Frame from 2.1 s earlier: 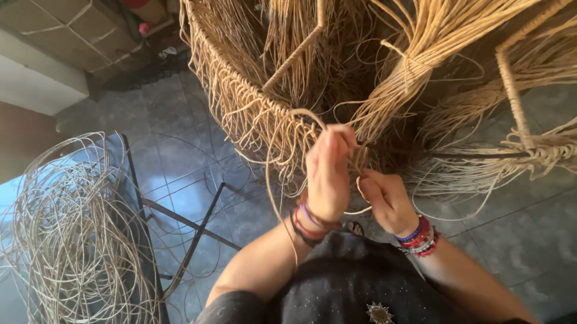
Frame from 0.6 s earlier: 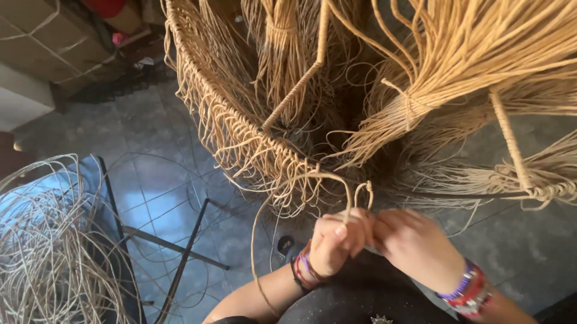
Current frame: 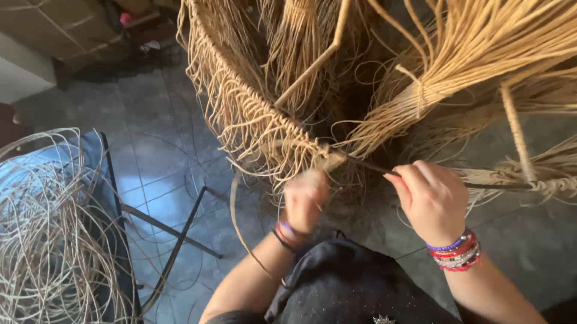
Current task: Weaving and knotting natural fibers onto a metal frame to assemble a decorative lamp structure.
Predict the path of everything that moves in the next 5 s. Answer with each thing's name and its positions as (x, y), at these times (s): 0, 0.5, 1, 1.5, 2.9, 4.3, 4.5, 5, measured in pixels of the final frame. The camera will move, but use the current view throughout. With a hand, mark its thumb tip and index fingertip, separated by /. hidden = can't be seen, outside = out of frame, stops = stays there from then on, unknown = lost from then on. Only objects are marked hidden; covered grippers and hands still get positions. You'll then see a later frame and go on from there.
tan fiber strand: (325, 162) (306, 159) (240, 208) hidden hidden hidden hidden hidden
tan fiber strand: hidden hidden hidden hidden outside (4, 258) (21, 262) outside
left hand: (309, 187)/(318, 206) (312, 191)/(314, 195) (225, 253)/(226, 260) (75, 308)/(82, 309) outside/(13, 275) outside outside outside/(8, 251)
right hand: (385, 172)/(398, 173) (395, 170)/(395, 164) (257, 259)/(240, 242) (118, 313)/(84, 304) outside (58, 240)/(74, 233) (70, 239)/(84, 232) (24, 243)/(16, 225)

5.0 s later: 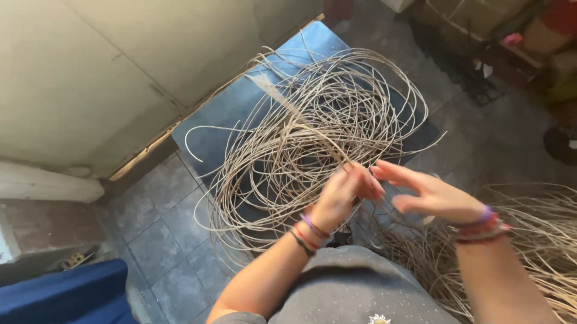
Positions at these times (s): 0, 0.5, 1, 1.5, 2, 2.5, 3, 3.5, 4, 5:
tan fiber strand: (343, 155) (373, 173) (380, 190) (400, 243) outside outside outside outside outside outside
left hand: (364, 169)/(376, 188) (301, 137)/(316, 142) (307, 143)/(330, 152) (383, 229)/(390, 243) outside outside outside outside outside outside
right hand: (397, 208)/(382, 164) (390, 172)/(380, 184) (399, 194)/(384, 206) (408, 260)/(385, 261) outside outside outside outside outside outside

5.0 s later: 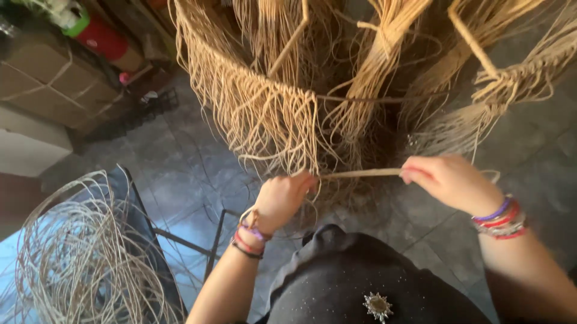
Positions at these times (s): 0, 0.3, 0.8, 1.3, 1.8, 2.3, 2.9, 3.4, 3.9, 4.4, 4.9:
tan fiber strand: (365, 173) (361, 167) (370, 159) (390, 108) (379, 113) (396, 115) (398, 118) (397, 122) (392, 134) stops
left hand: (313, 182)/(309, 189) (365, 177)/(359, 163) (321, 153)/(326, 162) (332, 137)/(334, 126) (379, 123)/(369, 119) (414, 142)/(407, 143) (400, 144)/(402, 129) (381, 158)/(382, 163) (395, 206)/(386, 215) (403, 151)/(407, 164) (381, 197)/(377, 195)
right hand: (407, 172)/(406, 182) (372, 177)/(361, 170) (425, 162)/(430, 173) (426, 107)/(419, 106) (391, 108)/(385, 89) (398, 159)/(394, 143) (400, 135)/(396, 138) (397, 142)/(398, 139) (403, 137)/(397, 132) (401, 137)/(403, 135) (407, 130)/(403, 129)

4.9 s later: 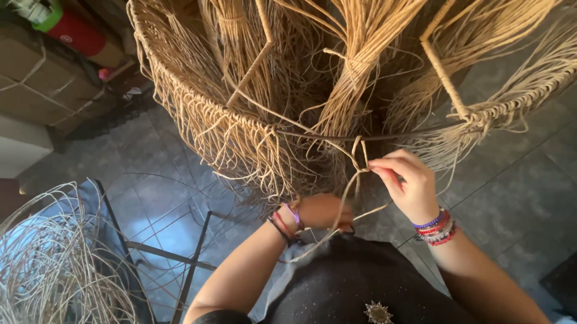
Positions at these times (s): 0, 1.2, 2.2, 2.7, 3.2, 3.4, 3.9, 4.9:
tan fiber strand: (359, 166) (337, 163) (317, 144) (321, 146) (313, 152) (308, 149) (273, 138) hidden
left hand: (351, 226)/(347, 222) (332, 205)/(329, 214) (274, 93)/(281, 120) (266, 80)/(274, 104) (278, 167)/(293, 187) (280, 161)/(290, 185) (266, 158)/(273, 171) outside
right hand: (375, 165)/(371, 163) (346, 167)/(348, 168) (329, 169)/(340, 190) (339, 184)/(344, 203) (321, 203)/(330, 194) (333, 149)/(344, 145) (332, 146)/(342, 139) outside

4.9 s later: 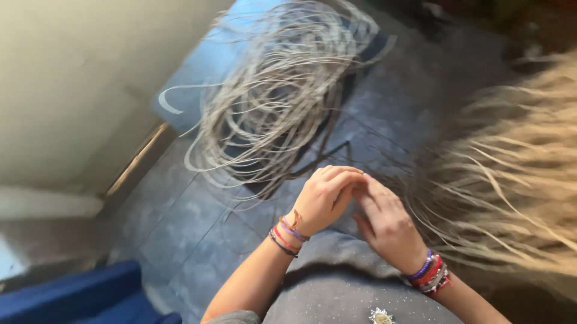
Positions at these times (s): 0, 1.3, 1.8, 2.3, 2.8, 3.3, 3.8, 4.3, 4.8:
tan fiber strand: hidden (245, 83) (280, 72) (308, 87) (370, 142) (402, 115) (414, 111) (407, 116) (410, 110)
left hand: (351, 183)/(364, 180) (241, 89)/(251, 83) (194, 93)/(206, 82) (329, 131)/(330, 107) (340, 114)/(347, 132) (352, 69)/(364, 67) (386, 78)/(405, 74) (416, 106)/(416, 106) (391, 74)/(396, 89)
right hand: (355, 215)/(353, 188) (272, 78)/(264, 81) (311, 40)/(317, 43) (320, 76)/(315, 88) (395, 118)/(388, 129) (428, 127)/(422, 135) (425, 114)/(422, 123) (427, 110)/(415, 117) (425, 106)/(413, 115)

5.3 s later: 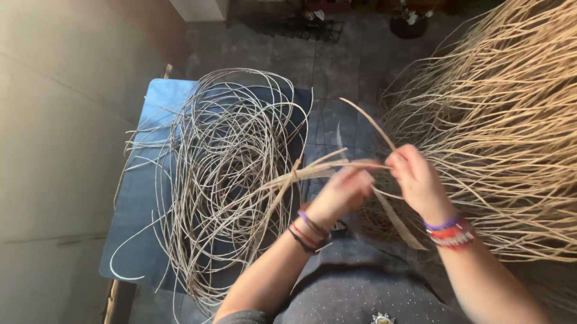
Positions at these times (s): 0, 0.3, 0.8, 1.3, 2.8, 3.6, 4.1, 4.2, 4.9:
tan fiber strand: (383, 167) (388, 175) (381, 186) (392, 200) outside outside outside outside outside
left hand: (370, 179)/(381, 165) (337, 147)/(349, 148) (364, 165)/(373, 172) (371, 178)/(384, 192) outside outside (553, 323)/(552, 316) outside outside
right hand: (393, 157)/(389, 161) (405, 166)/(396, 170) (395, 170)/(389, 177) (404, 206)/(398, 211) outside outside outside outside outside

